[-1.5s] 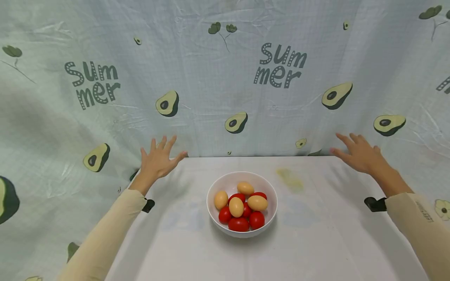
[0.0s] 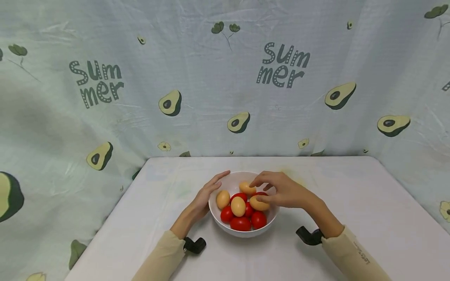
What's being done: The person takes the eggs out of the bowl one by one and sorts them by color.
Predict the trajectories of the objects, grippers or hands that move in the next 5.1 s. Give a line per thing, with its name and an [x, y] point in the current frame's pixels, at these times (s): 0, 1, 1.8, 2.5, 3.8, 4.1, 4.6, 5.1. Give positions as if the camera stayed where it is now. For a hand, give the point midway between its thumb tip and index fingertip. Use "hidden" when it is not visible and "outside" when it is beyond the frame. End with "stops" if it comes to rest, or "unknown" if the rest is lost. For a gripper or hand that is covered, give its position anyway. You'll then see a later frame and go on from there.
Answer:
tan egg: [259, 203] [259, 203] [270, 185] [285, 169] [294, 181] [294, 181] [293, 181] [290, 181]
right hand: [250, 194] [253, 207] [263, 186] [278, 171] [287, 182] [288, 181] [288, 180] [282, 169]

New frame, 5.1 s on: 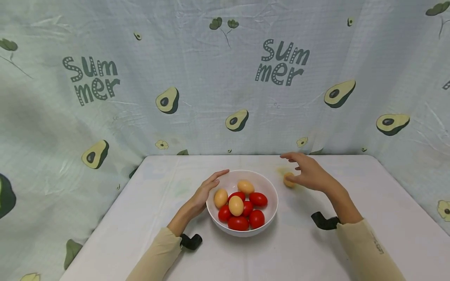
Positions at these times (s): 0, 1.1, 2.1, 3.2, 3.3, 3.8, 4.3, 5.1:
tan egg: [236, 205] [236, 206] [240, 204] [269, 176] [273, 173] [293, 167] [304, 170] [306, 179]
right hand: [280, 168] [231, 210] [233, 209] [262, 178] [266, 175] [286, 168] [298, 173] [298, 178]

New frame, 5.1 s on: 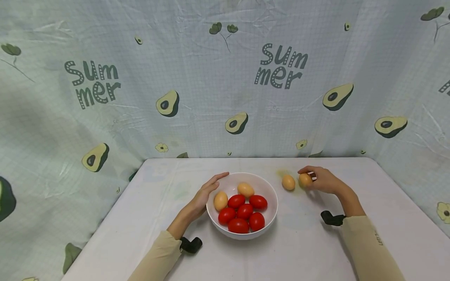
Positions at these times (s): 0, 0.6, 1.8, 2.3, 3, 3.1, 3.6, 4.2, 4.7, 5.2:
tan egg: [245, 190] [245, 190] [245, 190] [245, 190] [245, 190] [245, 190] [247, 192] [247, 193] [246, 189] [256, 178]
right hand: [298, 180] [297, 182] [294, 170] [261, 170] [233, 188] [234, 189] [239, 197] [240, 196] [240, 190] [249, 182]

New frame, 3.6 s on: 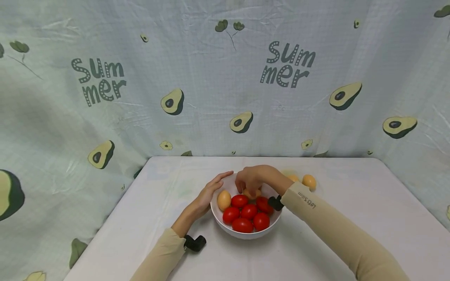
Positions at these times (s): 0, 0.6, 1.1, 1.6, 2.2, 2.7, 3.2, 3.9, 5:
tan egg: [252, 192] [252, 192] [251, 188] [261, 178] [301, 171] [320, 170] [327, 170] [325, 177] [326, 180]
right hand: [243, 196] [244, 195] [244, 190] [254, 182] [292, 174] [311, 172] [318, 170] [316, 178] [318, 179]

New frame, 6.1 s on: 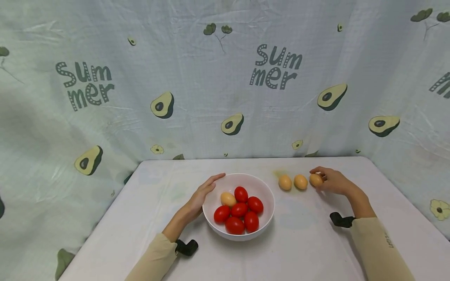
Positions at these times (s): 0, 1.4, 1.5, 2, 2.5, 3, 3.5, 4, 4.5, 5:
right hand: [309, 180] [307, 178] [306, 177] [291, 167] [268, 172] [234, 181] [221, 195] [219, 203] stops

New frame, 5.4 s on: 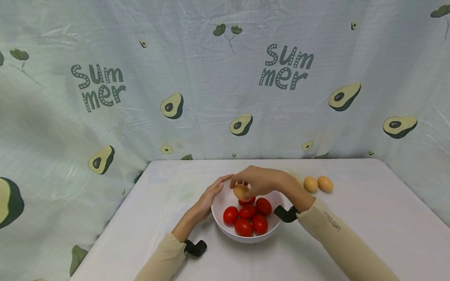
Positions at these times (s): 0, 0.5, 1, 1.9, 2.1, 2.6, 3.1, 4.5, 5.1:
tan egg: [241, 192] [266, 185] [296, 176] [329, 166] [334, 167] [340, 167] [346, 170] [342, 182] [342, 183]
right hand: [235, 194] [259, 188] [289, 178] [322, 164] [327, 167] [331, 166] [337, 170] [337, 182] [337, 183]

